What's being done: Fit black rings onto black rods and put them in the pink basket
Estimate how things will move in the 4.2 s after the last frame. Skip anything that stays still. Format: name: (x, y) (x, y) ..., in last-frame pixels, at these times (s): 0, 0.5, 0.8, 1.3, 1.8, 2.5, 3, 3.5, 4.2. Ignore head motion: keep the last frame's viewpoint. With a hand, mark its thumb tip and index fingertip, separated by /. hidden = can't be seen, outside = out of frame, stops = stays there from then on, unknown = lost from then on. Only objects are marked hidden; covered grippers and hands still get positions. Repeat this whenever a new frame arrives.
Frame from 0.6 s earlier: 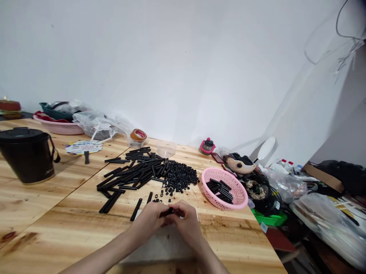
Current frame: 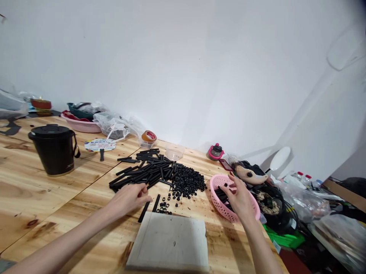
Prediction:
black rod: (144, 212) (146, 203) (165, 194) (177, 194) (176, 195) (174, 195) (175, 197) stops
small black ring: hidden hidden (182, 196) (189, 192) (185, 195) (184, 195) (183, 197) (183, 198) (181, 200)
left hand: (151, 197)/(146, 198) (143, 206)/(149, 203) (165, 199)/(168, 194) (182, 197)/(186, 194) (181, 197)/(183, 190) (181, 195)/(181, 195) (181, 196)/(178, 199) stops
right hand: (223, 185)/(224, 177) (180, 208)/(175, 206) (183, 199)/(181, 196) (189, 193)/(188, 191) (187, 197)/(186, 194) (186, 197)/(184, 195) (185, 199)/(182, 198) (185, 202)/(183, 198) (184, 203)/(180, 199)

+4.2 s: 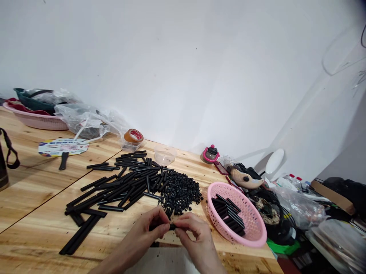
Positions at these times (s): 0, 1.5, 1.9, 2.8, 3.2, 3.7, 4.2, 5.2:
black rod: (162, 227) (163, 224) (164, 224) (162, 226) (163, 227) (165, 227) (162, 231) (160, 234)
right hand: (177, 230)/(172, 227) (177, 225)/(176, 221) (180, 219)/(176, 219) (176, 224)/(176, 224) (176, 227)/(176, 226) (177, 226)/(177, 225) (177, 226)/(174, 224) (174, 226)/(172, 226)

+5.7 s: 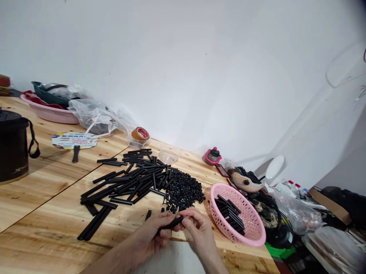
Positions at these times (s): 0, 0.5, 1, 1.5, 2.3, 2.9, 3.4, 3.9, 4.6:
black rod: (170, 225) (172, 226) (176, 226) (178, 224) (180, 225) (183, 243) (189, 226) (196, 227) (180, 245)
left hand: (178, 215)/(177, 221) (182, 215)/(179, 225) (182, 218)/(175, 225) (183, 217)/(177, 224) (188, 238)/(188, 243) (179, 255)/(186, 260) (200, 230)/(196, 228) (205, 228)/(200, 225) (179, 250)/(185, 256)
right hand: (184, 219)/(180, 216) (186, 216)/(183, 222) (187, 221)/(183, 230) (185, 223)/(179, 229) (176, 235)/(175, 226) (185, 256)/(177, 245) (203, 227)/(193, 222) (216, 237)/(201, 223) (183, 251)/(181, 245)

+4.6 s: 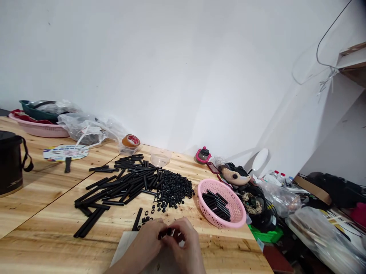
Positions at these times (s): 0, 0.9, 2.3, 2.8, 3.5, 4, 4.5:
black rod: (166, 233) (176, 228) (192, 220) (193, 221) (194, 216) (195, 218) (197, 221)
left hand: (165, 237)/(171, 242) (169, 238)/(168, 245) (185, 226)/(186, 224) (185, 227)/(184, 228) (187, 228)/(192, 225) (189, 224)/(191, 224) (191, 229)/(191, 230)
right hand: (168, 237)/(166, 232) (174, 229)/(174, 232) (200, 220)/(195, 215) (201, 219)/(198, 215) (202, 210)/(198, 210) (201, 209)/(197, 215) (203, 210)/(198, 218)

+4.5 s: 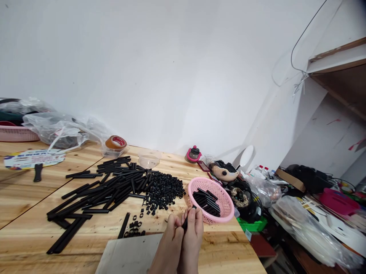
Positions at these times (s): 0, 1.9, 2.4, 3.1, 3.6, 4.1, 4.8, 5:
black rod: (187, 221) hidden (158, 190) (158, 191) (156, 193) (152, 197) (157, 192) (156, 194)
left hand: (180, 229)/(180, 230) (163, 203)/(162, 198) unknown
right hand: (193, 209)/(188, 217) (160, 204)/(157, 198) (160, 201)/(156, 194) (162, 200)/(157, 195) (159, 201)/(154, 199) (159, 201)/(153, 202) (171, 197)/(173, 192) (170, 197)/(172, 194)

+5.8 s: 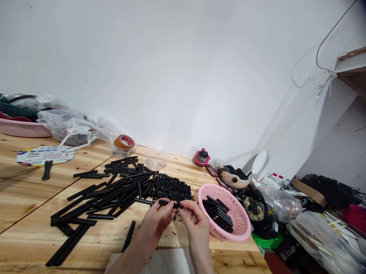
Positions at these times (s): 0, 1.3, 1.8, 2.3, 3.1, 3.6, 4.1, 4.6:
right hand: (181, 211)/(183, 205) (179, 211)/(179, 206) (179, 213)/(179, 208) (180, 211)/(179, 209) (178, 212)/(176, 212) (181, 214)/(179, 210) stops

